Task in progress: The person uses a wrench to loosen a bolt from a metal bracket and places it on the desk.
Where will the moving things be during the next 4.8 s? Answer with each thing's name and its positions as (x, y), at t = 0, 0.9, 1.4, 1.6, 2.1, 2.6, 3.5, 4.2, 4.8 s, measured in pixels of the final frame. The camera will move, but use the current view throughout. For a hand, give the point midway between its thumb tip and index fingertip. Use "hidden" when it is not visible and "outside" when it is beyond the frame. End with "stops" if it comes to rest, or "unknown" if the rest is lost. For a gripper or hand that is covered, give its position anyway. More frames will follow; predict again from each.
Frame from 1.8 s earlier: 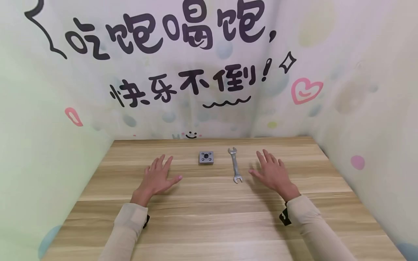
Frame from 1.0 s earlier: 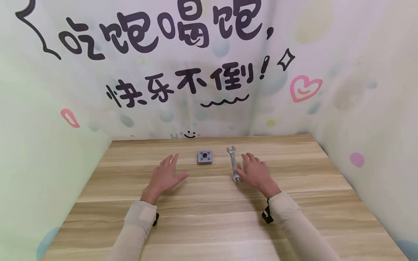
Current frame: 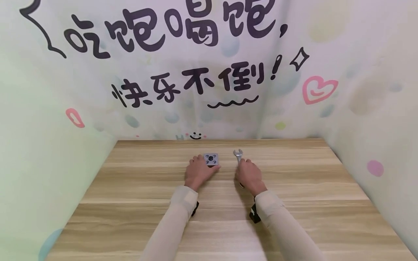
square gray metal bracket: (211, 159) (212, 160) (209, 152) (206, 153) (204, 156) (203, 155) (205, 154) (205, 160) (207, 160)
silver open-end wrench: (240, 163) (240, 162) (240, 161) (239, 158) (234, 160) (231, 164) (227, 165) (228, 166) (227, 162)
left hand: (210, 163) (211, 162) (211, 153) (207, 153) (205, 156) (206, 156) (209, 154) (209, 159) (210, 161)
right hand: (240, 168) (240, 171) (241, 165) (237, 160) (229, 161) (223, 163) (219, 165) (220, 165) (222, 163)

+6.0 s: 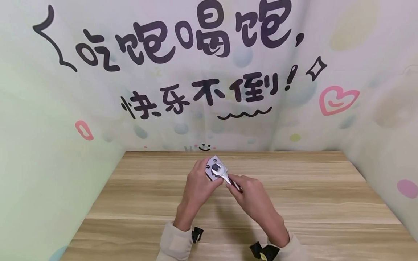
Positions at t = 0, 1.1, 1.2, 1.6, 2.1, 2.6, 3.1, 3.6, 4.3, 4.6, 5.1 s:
square gray metal bracket: (216, 168) (220, 178) (220, 178) (216, 171) (214, 169) (216, 170) (220, 176) (219, 175) (214, 169) (216, 170) (219, 175)
silver open-end wrench: (236, 186) (246, 179) (245, 179) (238, 175) (229, 181) (236, 181) (245, 177) (247, 175) (242, 184) (243, 183) (249, 179)
black hex bolt: (216, 167) (220, 177) (220, 178) (216, 171) (214, 168) (217, 170) (220, 174) (220, 173) (216, 168) (217, 169) (220, 174)
left hand: (216, 168) (223, 178) (223, 179) (220, 170) (215, 168) (219, 170) (223, 175) (222, 174) (217, 168) (219, 170) (222, 175)
right hand: (226, 182) (234, 178) (234, 178) (233, 174) (226, 180) (231, 183) (237, 179) (236, 178) (228, 183) (230, 182) (234, 180)

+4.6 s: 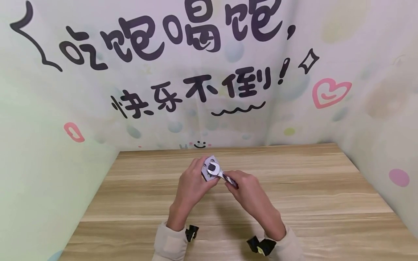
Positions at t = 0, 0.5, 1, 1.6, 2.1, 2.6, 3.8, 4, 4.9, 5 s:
silver open-end wrench: (233, 183) (238, 179) (250, 172) (267, 175) (265, 176) (266, 187) stops
right hand: (225, 180) (229, 178) (243, 169) (268, 180) (266, 182) (242, 159) (217, 170) stops

